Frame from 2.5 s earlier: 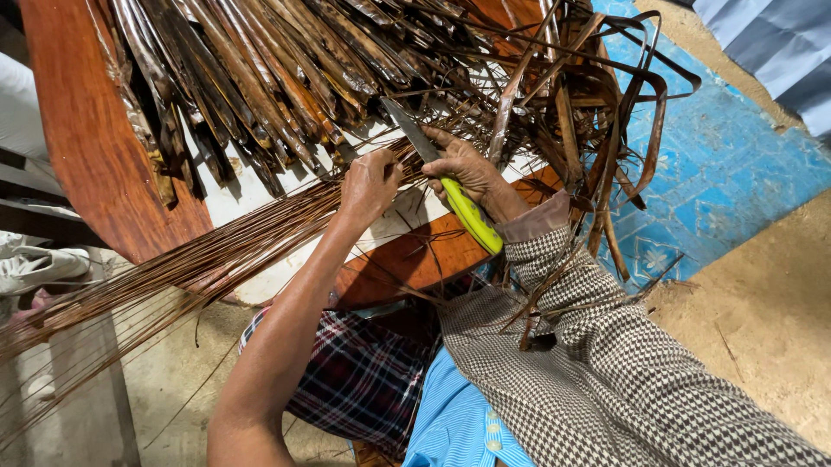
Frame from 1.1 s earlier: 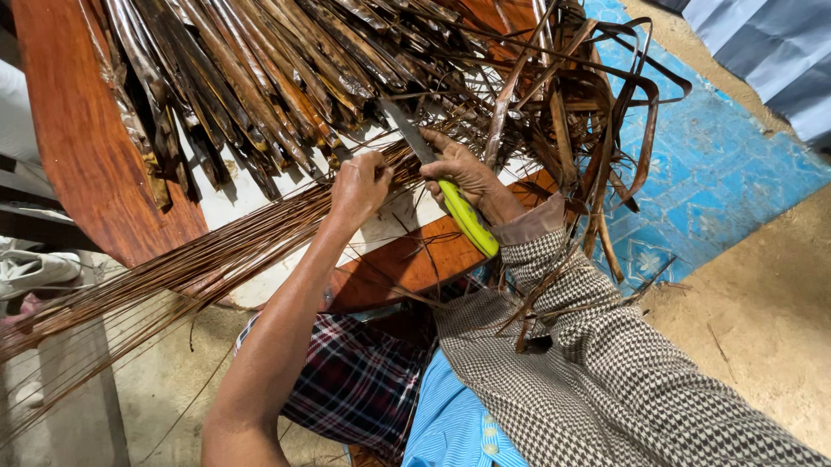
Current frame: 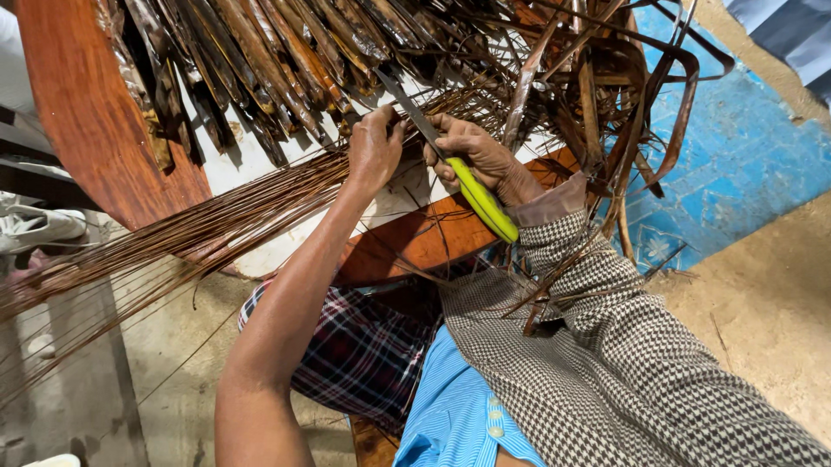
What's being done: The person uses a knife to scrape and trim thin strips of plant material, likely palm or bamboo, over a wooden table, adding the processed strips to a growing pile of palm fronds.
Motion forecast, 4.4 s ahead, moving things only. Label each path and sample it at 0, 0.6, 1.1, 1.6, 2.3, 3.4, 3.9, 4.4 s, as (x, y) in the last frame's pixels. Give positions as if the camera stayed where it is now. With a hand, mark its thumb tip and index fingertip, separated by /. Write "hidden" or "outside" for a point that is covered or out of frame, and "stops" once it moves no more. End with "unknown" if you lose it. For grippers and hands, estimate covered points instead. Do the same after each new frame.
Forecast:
knife with lime-green handle: (449, 156) (470, 130) (451, 150) (467, 134) (472, 132) (468, 138) stops
single thin palm rib: (390, 106) (397, 110) (398, 111) (399, 114) (404, 115) (396, 117) (408, 102) (407, 109)
left hand: (406, 127)/(403, 121) (408, 128)/(402, 133) (411, 129)/(409, 128) (419, 140)/(418, 138) (419, 148)/(416, 148) (405, 148)/(403, 149) (417, 132)/(413, 132) (421, 142)/(413, 139)
right hand: (435, 142)/(420, 119) (461, 106)/(457, 86) (440, 133)/(427, 104) (459, 114)/(452, 90) (467, 110)/(462, 87) (453, 123)/(452, 91) (446, 133)/(447, 78) (440, 130)/(438, 79)

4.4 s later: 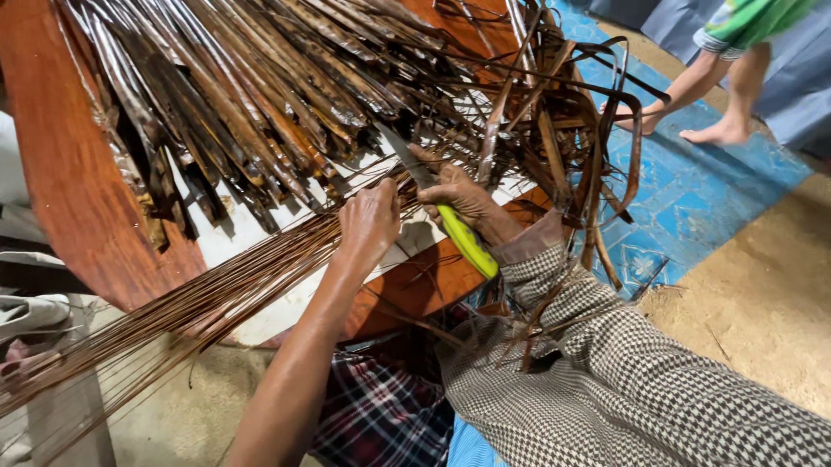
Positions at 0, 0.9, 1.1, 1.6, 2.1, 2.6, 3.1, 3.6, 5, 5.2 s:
knife with lime-green handle: (438, 200) (428, 199) (428, 199) (417, 163) (438, 157) (435, 160) (433, 161) (432, 169) (447, 158) (447, 155)
single thin palm rib: (383, 178) (361, 190) (364, 192) (362, 168) (383, 144) (384, 155) (369, 153) (370, 154) (375, 153) (368, 152)
left hand: (399, 206)/(392, 204) (374, 214)/(376, 214) (375, 224)/(379, 218) (371, 194)/(373, 192) (386, 163)/(390, 160) (383, 181)/(383, 177) (366, 162)/(364, 169) (361, 168)/(362, 173) (372, 163)/(374, 177) (358, 161)/(363, 170)
right hand: (415, 196)/(409, 151) (408, 195)/(400, 151) (408, 196)/(401, 151) (393, 161)/(390, 99) (419, 153)/(425, 92) (418, 156)/(418, 96) (417, 163)/(414, 98) (416, 170)/(409, 109) (435, 158)/(439, 94) (434, 158)/(434, 96)

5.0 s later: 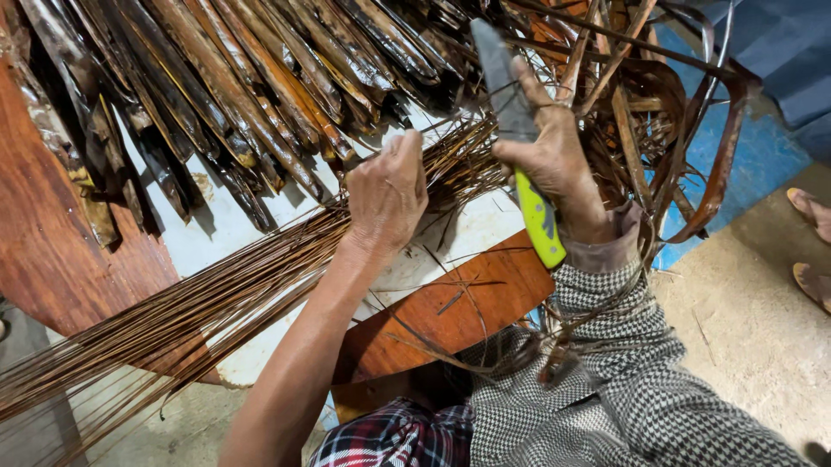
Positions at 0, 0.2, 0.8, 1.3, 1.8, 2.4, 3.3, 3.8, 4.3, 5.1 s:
knife with lime-green handle: (518, 149) (517, 145) (525, 142) (511, 161) (516, 156) (519, 150) (528, 195) (591, 147) (518, 216) (611, 127)
single thin palm rib: (418, 134) (408, 132) (413, 134) (409, 136) (413, 138) (412, 138) (411, 141) (414, 134) (413, 144) (364, 211)
left hand: (414, 147)/(413, 165) (394, 143)/(399, 155) (402, 148)/(405, 157) (401, 151)/(404, 154) (409, 154)/(409, 161) (419, 156)/(416, 164) (419, 166)/(420, 168) (410, 165)/(414, 166) (427, 163)/(417, 160) (362, 214)/(359, 223)
right hand: (500, 148)/(520, 57) (499, 148)/(509, 59) (499, 140)/(513, 73) (491, 168)/(469, 102) (493, 152)/(488, 83) (496, 144)/(517, 59) (509, 198)/(485, 117) (560, 147)/(560, 60) (500, 218)/(442, 156) (584, 86)/(579, 72)

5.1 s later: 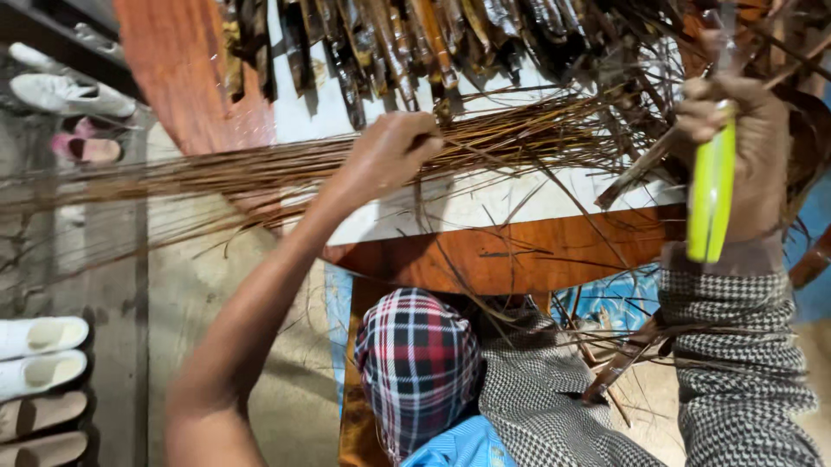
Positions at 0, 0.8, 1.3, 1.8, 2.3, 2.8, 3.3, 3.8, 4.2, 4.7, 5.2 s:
knife with lime-green handle: (717, 132) (648, 256) (576, 232) (576, 246) (548, 211) (540, 217) (562, 200) (561, 196) (524, 208) (542, 224) (609, 219)
single thin palm rib: (444, 140) (402, 89) (355, 32) (317, 61) (427, 139) (472, 153) (370, 158) (353, 156) (353, 152) (426, 139) (332, 175)
right hand: (707, 80)/(708, 66) (636, 241)/(599, 171) (572, 200)/(541, 135) (562, 198)/(544, 177) (543, 170)/(531, 137) (531, 180)/(527, 143) (559, 163)/(562, 140) (557, 156)/(561, 142) (521, 166)/(522, 144) (536, 181)/(531, 153) (610, 183)/(608, 170)

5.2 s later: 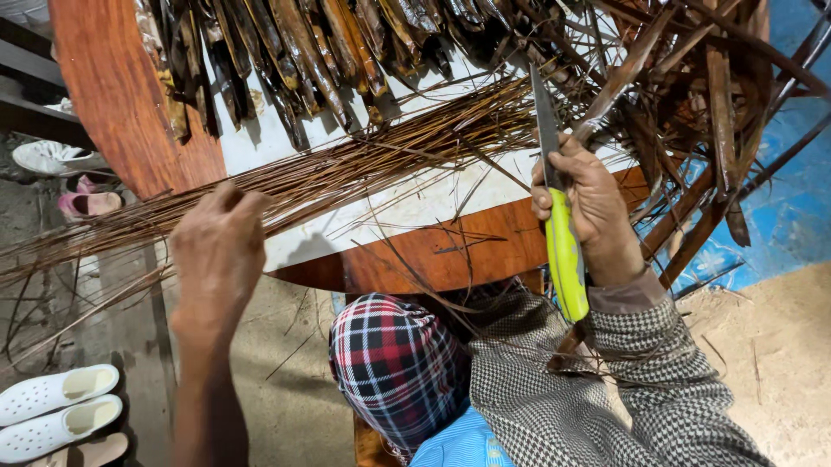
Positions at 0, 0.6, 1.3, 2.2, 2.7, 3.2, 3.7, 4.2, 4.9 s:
knife with lime-green handle: (557, 192) (552, 186) (553, 184) (553, 186) (554, 185) (553, 185) (553, 185) (502, 192) (493, 208)
bundle of thin brown palm ribs: (286, 184) (286, 184) (286, 184) (286, 184) (262, 187) (252, 183) (255, 189) (257, 192) (252, 198)
left hand: (247, 214)/(269, 212) (254, 202)/(273, 196) (419, 124)/(419, 132) (373, 111)/(380, 110) (350, 185)/(341, 166) (342, 150)/(340, 154) (342, 158)/(337, 145) (354, 174)/(352, 170) (335, 173)/(333, 160)
right hand: (551, 156)/(547, 143) (547, 153)/(535, 133) (551, 153)/(537, 130) (552, 151)/(540, 130) (554, 154)/(538, 128) (553, 153)/(539, 131) (552, 155)/(536, 128) (487, 157)/(472, 124) (476, 175)/(464, 130)

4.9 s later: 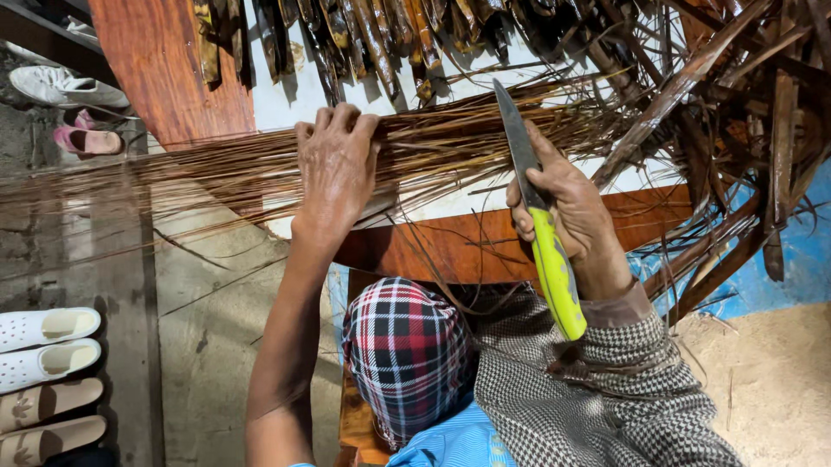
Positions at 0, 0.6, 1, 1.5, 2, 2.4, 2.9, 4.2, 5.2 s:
knife with lime-green handle: (538, 210) (545, 210) (546, 210) (561, 246) (538, 186) (537, 153) (543, 161) (549, 169) (545, 178)
left hand: (373, 148)/(374, 134) (361, 97)/(366, 96) (382, 166)/(381, 153) (334, 146)/(350, 133) (303, 159)/(328, 138) (373, 177)/(369, 166) (384, 146)/(378, 139) (405, 207)/(378, 121) (365, 166)/(355, 142)
right hand: (527, 173)/(520, 123) (537, 178)/(528, 130) (539, 176)/(531, 133) (556, 210)/(544, 189) (532, 151)/(522, 107) (538, 125)/(524, 95) (540, 128)/(530, 102) (550, 132)/(544, 107) (538, 143)/(534, 119)

